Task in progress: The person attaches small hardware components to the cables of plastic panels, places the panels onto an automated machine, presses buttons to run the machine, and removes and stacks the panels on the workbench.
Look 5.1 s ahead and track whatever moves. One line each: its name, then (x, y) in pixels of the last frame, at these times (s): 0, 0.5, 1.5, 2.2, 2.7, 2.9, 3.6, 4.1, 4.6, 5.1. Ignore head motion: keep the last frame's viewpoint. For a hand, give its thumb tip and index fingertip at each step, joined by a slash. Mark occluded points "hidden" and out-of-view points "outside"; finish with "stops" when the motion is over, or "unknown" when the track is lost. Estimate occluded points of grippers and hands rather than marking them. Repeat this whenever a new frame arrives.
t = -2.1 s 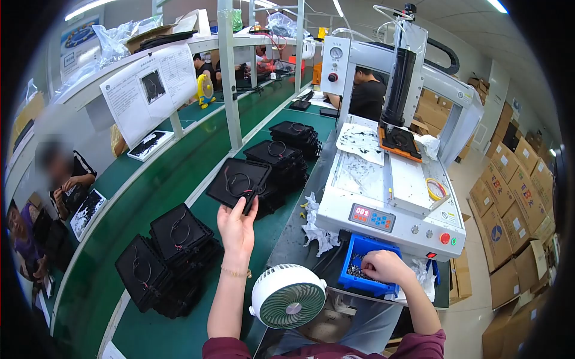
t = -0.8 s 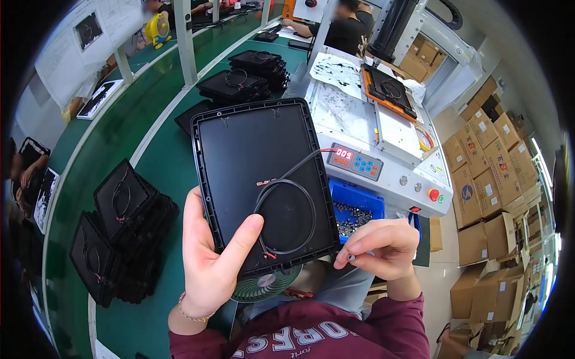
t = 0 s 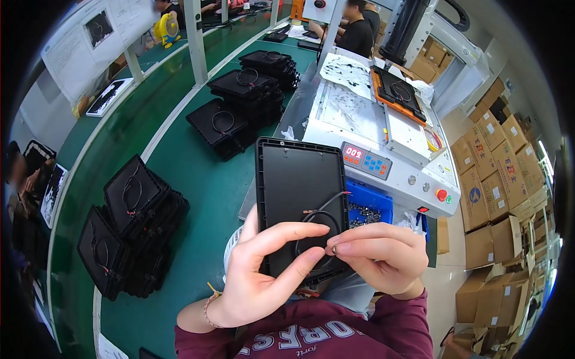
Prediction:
black plastic panel with coiled cable: (302, 202) (314, 202) (321, 200) (328, 207) (323, 203) (323, 204) (321, 209) (322, 218) (324, 220) (332, 211)
small metal nut: (334, 250) (329, 249) (332, 254) (335, 259) (334, 255) (334, 255) (333, 257) (326, 244) (339, 257) (341, 262)
left hand: (311, 253)/(319, 231) (312, 257)/(326, 246) (321, 260)/(328, 251) (319, 264)/(330, 253) (319, 264)/(330, 253) (319, 262)/(330, 252) (319, 268)/(329, 253) (319, 248)/(326, 244) (330, 265)/(340, 249) (328, 270)/(341, 256)
right hand: (338, 255)/(339, 243) (328, 250)/(341, 254) (335, 281)/(342, 285) (333, 268)/(353, 273) (337, 266)/(347, 262) (341, 272)/(347, 264) (343, 268)/(357, 261) (353, 285)/(358, 279) (361, 278)/(374, 268) (338, 261)/(349, 254)

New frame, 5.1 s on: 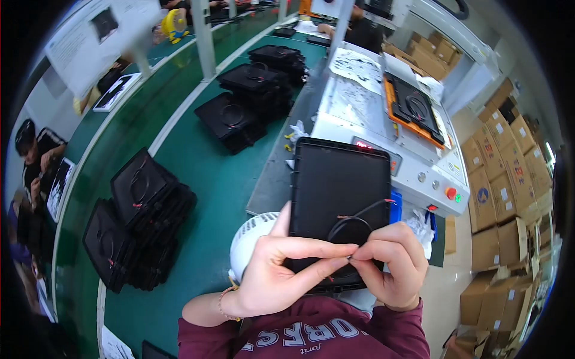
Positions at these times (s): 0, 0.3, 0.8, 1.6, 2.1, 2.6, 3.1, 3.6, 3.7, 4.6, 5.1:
black plastic panel with coiled cable: (341, 206) (347, 192) (346, 195) (231, 119) stops
small glue syringe barrel: hidden hidden hidden hidden hidden outside outside (367, 7) (369, 20) (362, 42) (370, 40)
left hand: (336, 266)/(350, 252) (340, 267)/(346, 259) (342, 266)/(338, 262) (219, 112)/(200, 115) (230, 108)/(222, 114) outside outside (369, 21)/(358, 10) (374, 31)/(364, 22) (366, 39)/(359, 34) (371, 37)/(367, 30)
right hand: (347, 257)/(358, 250) (360, 255)/(372, 253) (346, 259)/(350, 250) (396, 227)/(394, 223) (380, 222)/(375, 215) (369, 293)/(360, 285) (394, 286)/(396, 275) (428, 203)/(435, 186) (426, 200)/(432, 185) (430, 190)/(433, 181) (427, 192)/(434, 178)

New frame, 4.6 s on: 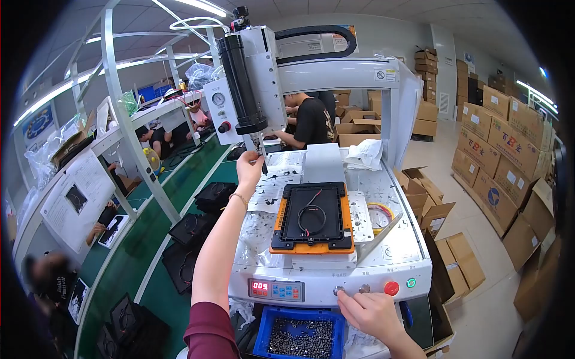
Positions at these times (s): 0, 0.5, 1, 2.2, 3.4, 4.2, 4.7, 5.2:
right hand: (345, 303)/(343, 295) (338, 308)/(341, 292) stops

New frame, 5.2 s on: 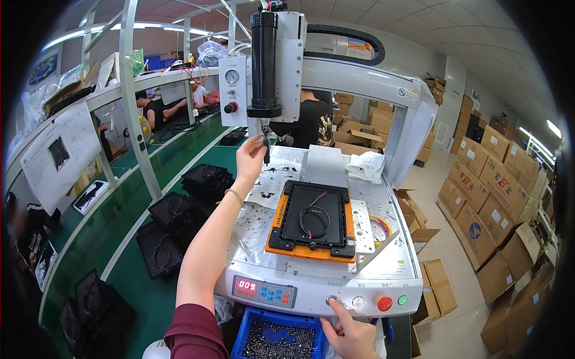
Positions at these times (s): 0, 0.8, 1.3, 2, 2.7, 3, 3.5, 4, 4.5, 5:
small glue syringe barrel: (266, 150) (266, 150) (266, 150) (264, 153) (163, 140) hidden hidden hidden hidden hidden
left hand: (265, 148)/(260, 136) (265, 149)/(261, 136) (265, 148)/(261, 136) (262, 151)/(258, 139) (167, 156)/(155, 132) unknown
right hand: (326, 321)/(333, 301) (325, 322)/(333, 301) (322, 326)/(330, 304) (320, 327)/(326, 309) (324, 329)/(332, 312) (341, 315)/(350, 321) (326, 323)/(333, 327) (321, 325)/(330, 332) (319, 335)/(328, 332) (149, 277)/(173, 252)

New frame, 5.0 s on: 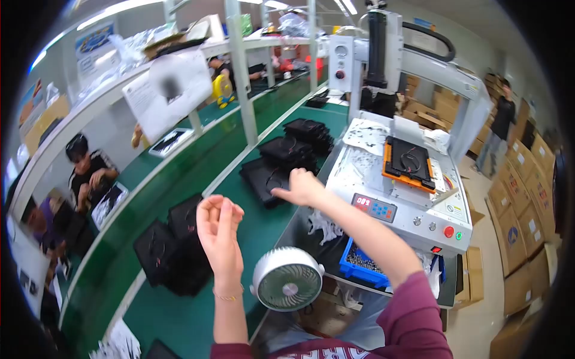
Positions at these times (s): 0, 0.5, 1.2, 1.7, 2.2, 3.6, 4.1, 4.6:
black plastic panel with coiled cable: (266, 178) (262, 175) (259, 197) (288, 218) (301, 215) (313, 221) (322, 221) (462, 176)
small metal nut: hidden hidden hidden hidden (362, 247) (327, 259) hidden hidden
left hand: (226, 207)/(222, 199) (225, 193)/(227, 192) (245, 195)/(247, 184) (265, 210)/(273, 206) (284, 217)/(295, 211) (308, 233)/(307, 215) (302, 234)/(328, 220) (410, 152)/(383, 153)
right hand: (275, 194)/(297, 176) (258, 200)/(280, 175) (285, 217)/(299, 179) (362, 258)/(361, 253) (367, 247)/(366, 242) (336, 270)/(335, 253) (323, 269)/(350, 191) (457, 198)/(484, 162)

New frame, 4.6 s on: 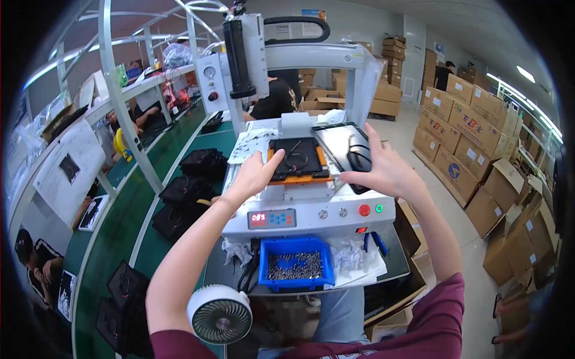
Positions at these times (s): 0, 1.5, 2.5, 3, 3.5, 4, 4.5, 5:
black plastic panel with coiled cable: (349, 154) (292, 156) (291, 143) stops
black plastic panel with coiled cable: (297, 158) (228, 200) (243, 235) (256, 246) (221, 261) (216, 278) (156, 280) (164, 282)
left hand: (280, 153)/(259, 164) (240, 215)/(194, 184) (254, 254)/(208, 206) (201, 237)/(217, 227) (166, 267)/(207, 251) (165, 282)/(214, 263) (133, 301)/(151, 257) (147, 309)/(158, 258)
right hand: (345, 181)/(371, 129) (277, 152)/(312, 135) (345, 233)/(345, 220) (289, 238)/(275, 232) (241, 236)/(233, 235) (203, 265)/(197, 259) (238, 334)/(223, 313) (220, 317)/(212, 310)

